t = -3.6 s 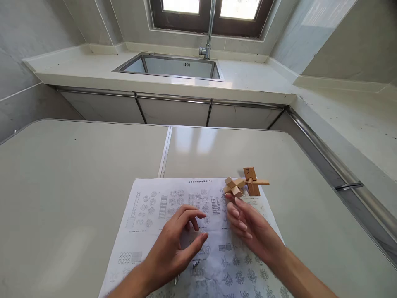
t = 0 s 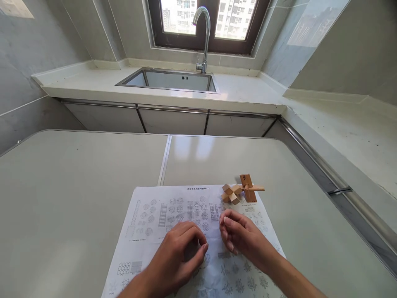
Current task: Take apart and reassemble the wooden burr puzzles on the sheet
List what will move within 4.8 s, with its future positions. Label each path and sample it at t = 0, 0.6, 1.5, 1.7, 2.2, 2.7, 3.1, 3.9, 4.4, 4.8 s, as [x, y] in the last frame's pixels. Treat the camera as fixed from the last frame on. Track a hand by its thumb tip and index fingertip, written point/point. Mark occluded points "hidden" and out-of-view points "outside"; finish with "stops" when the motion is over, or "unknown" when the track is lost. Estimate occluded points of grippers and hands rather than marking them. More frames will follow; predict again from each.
flat notched wooden slat marked 3: [248, 188] [248, 188] [248, 188] [248, 188] [248, 188] [247, 186] [255, 186] [212, 249] [204, 247] [200, 249]
flat notched wooden slat marked 1: [246, 187] [246, 187] [246, 187] [246, 187] [246, 187] [247, 187] [251, 189] [212, 239] [206, 244] [210, 250]
flat slotted wooden slat marked 2: [252, 189] [252, 189] [252, 189] [252, 189] [252, 189] [252, 187] [257, 186] [212, 252] [205, 250] [207, 253]
left hand: [203, 244]/[204, 252] [199, 243]/[200, 252] [198, 244]/[199, 252] [196, 245]/[198, 252] [197, 244]/[198, 252] [197, 245]/[198, 253] [198, 245]/[198, 253] outside/[204, 215] outside/[203, 218] outside/[204, 222]
right hand: [223, 217]/[223, 226] [223, 218]/[223, 226] [230, 208]/[230, 218] [235, 206]/[232, 216] [251, 195]/[259, 220] [252, 192]/[252, 205] [250, 194]/[250, 208] [213, 267]/[221, 282] [223, 241]/[233, 262] [219, 239]/[231, 258]

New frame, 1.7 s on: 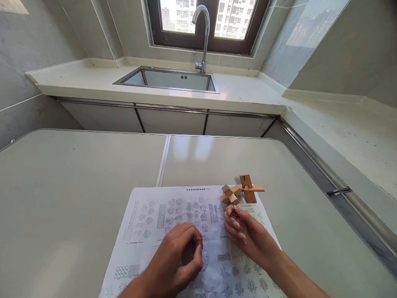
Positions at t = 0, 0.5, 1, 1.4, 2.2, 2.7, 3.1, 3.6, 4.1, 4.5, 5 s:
flat notched wooden slat marked 3: [247, 188] [247, 188] [247, 187] [255, 187] [212, 252] [203, 250] [199, 252] [199, 236] [198, 231] [197, 230] [200, 225]
flat notched wooden slat marked 1: [246, 188] [246, 188] [246, 187] [251, 190] [212, 242] [205, 248] [210, 254] [215, 239] [215, 235] [214, 233] [217, 229]
flat slotted wooden slat marked 2: [252, 190] [252, 190] [252, 188] [257, 187] [211, 256] [204, 253] [206, 257] [208, 246] [207, 243] [206, 241] [208, 239]
left hand: [195, 248]/[197, 255] [196, 246]/[197, 255] [196, 247]/[197, 256] [197, 248]/[197, 256] outside/[204, 217] outside/[203, 220] outside/[203, 224] outside/[193, 217] [218, 287]/[204, 241] [216, 281]/[203, 238] [204, 247]/[202, 239]
right hand: [235, 207]/[232, 217] [251, 195]/[259, 221] [252, 193]/[252, 206] [250, 195]/[250, 209] [212, 270]/[221, 286] [223, 243]/[233, 265] [218, 241]/[231, 260] [220, 244]/[219, 259] [220, 245]/[210, 260] [217, 241]/[200, 246] [219, 238]/[210, 258]

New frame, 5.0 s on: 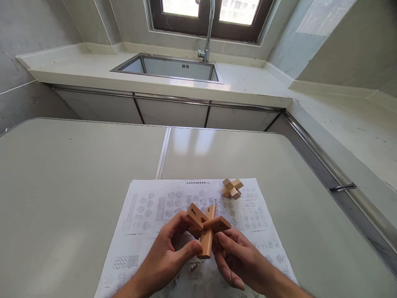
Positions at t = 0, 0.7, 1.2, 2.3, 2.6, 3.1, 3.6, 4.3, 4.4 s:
flat notched wooden slat marked 3: [199, 219] [198, 220] [207, 210] [212, 212] [210, 219] [209, 224] [207, 226] [203, 246] [203, 245]
flat notched wooden slat marked 1: [217, 223] [219, 227] [214, 237] [151, 180] [149, 185] [148, 187] [150, 188] [144, 193] [144, 193]
flat slotted wooden slat marked 2: [208, 233] [209, 236] [215, 218] [223, 224] [220, 229] [218, 229] [217, 232] [208, 253] [207, 252]
left hand: [203, 241]/[201, 232] [200, 230]/[201, 237] [198, 237]/[200, 238] [145, 183]/[145, 180] [142, 186]/[144, 184] [137, 187]/[139, 189] [145, 188]/[140, 193] [194, 241]/[199, 245] [195, 239]/[200, 244]
right hand: [218, 232]/[208, 250] [218, 234]/[209, 246] [223, 223]/[217, 237] [230, 222]/[221, 233] [228, 227]/[214, 233] [226, 228]/[230, 245] [224, 227]/[228, 244] [223, 251]/[220, 248] [224, 252]/[210, 231]

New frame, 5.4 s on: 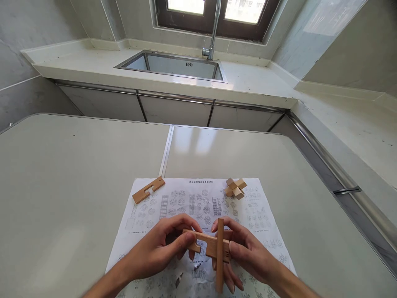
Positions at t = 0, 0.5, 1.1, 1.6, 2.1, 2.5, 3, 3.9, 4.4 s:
flat notched wooden slat marked 3: [207, 243] [206, 240] [206, 240] [206, 240] [207, 239] [209, 243] [199, 221] [193, 213] [194, 214]
flat slotted wooden slat marked 2: [220, 254] [225, 252] [224, 254] [229, 253] [230, 252] [233, 256] [235, 244] [216, 231] [217, 231]
left hand: [197, 233]/[199, 242] [197, 231]/[198, 238] [198, 230]/[198, 239] [198, 231]/[199, 238] [198, 231]/[198, 238] [200, 234]/[200, 242] [188, 216]/[191, 219] [186, 218]/[188, 215] [188, 219]/[187, 218]
right hand: [229, 244]/[212, 234] [228, 239]/[219, 234] [231, 248]/[220, 235] [233, 246]/[222, 231] [231, 246]/[225, 233] [236, 248]/[226, 234] [228, 234]/[227, 220] [224, 225]/[215, 208] [225, 224]/[218, 208]

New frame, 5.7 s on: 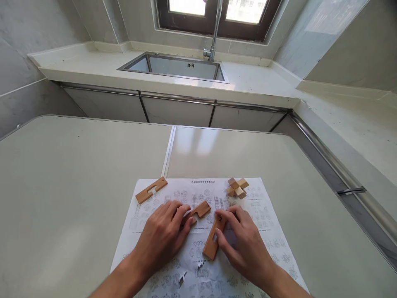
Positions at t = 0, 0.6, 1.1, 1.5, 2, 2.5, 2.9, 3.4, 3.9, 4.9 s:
flat notched wooden slat marked 3: [198, 212] [206, 210] [200, 206] [177, 190] [167, 183] [160, 190] stops
flat slotted wooden slat marked 2: [214, 237] [206, 245] [200, 220] [184, 198] [174, 191] [168, 196] stops
notched wooden block marked 1: [238, 188] [238, 188] [238, 188] [238, 188] [238, 188] [238, 188] [235, 189] [204, 239] [204, 254] [205, 258]
notched wooden block marked 2: [238, 188] [238, 188] [238, 188] [238, 188] [238, 188] [238, 188] [237, 187] [207, 235] [212, 253] [213, 249]
notched wooden block marked 3: [238, 188] [238, 188] [238, 188] [238, 188] [238, 188] [238, 188] [233, 189] [198, 233] [197, 248] [199, 241]
left hand: [189, 217]/[191, 215] [212, 263]/[218, 221] [193, 225]/[205, 208] [178, 207]/[184, 195] [164, 204]/[179, 188] [185, 222]/[199, 221] [189, 226]/[200, 228] [211, 275]/[207, 215] [218, 294]/[213, 231] [217, 291]/[204, 236]
right hand: [221, 229]/[215, 214] [211, 241]/[209, 224] [217, 238]/[209, 224] [219, 236]/[210, 225] [219, 237]/[210, 226] [237, 206]/[239, 188] [239, 203]/[236, 197] [231, 260]/[221, 261] [218, 266]/[212, 245] [214, 250]/[213, 245]

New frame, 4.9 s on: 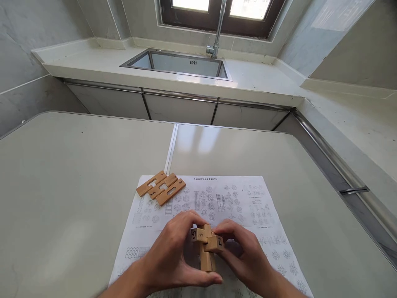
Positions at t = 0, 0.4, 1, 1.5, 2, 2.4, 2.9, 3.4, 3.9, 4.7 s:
notched wooden block marked 1: [207, 252] [206, 241] [196, 226] [197, 222] [204, 232] [206, 240] [196, 228] [197, 227] [192, 229] [189, 232]
notched wooden block marked 2: [215, 243] [215, 237] [215, 233] [217, 216] [216, 217] [216, 217] [216, 217] [216, 217] [201, 226] [197, 230]
notched wooden block marked 3: [200, 236] [200, 229] [195, 217] [197, 212] [203, 221] [207, 230] [222, 202] [216, 217] [209, 222] [206, 227]
left hand: [219, 283]/[205, 231] [219, 267]/[206, 230] [209, 240]/[196, 212] [209, 239]/[198, 204] [215, 259]/[205, 213] [216, 271]/[209, 220] [207, 242]/[197, 215] [204, 241]/[199, 213] [205, 241]/[207, 210] [202, 245]/[207, 211]
right hand: [216, 245]/[214, 240] [214, 252]/[213, 226] [224, 236]/[217, 230] [224, 221]/[222, 217] [222, 225]/[221, 214] [220, 235]/[217, 229] [231, 211]/[232, 212] [222, 227]/[227, 227] [217, 241]/[213, 232] [215, 249]/[211, 243]

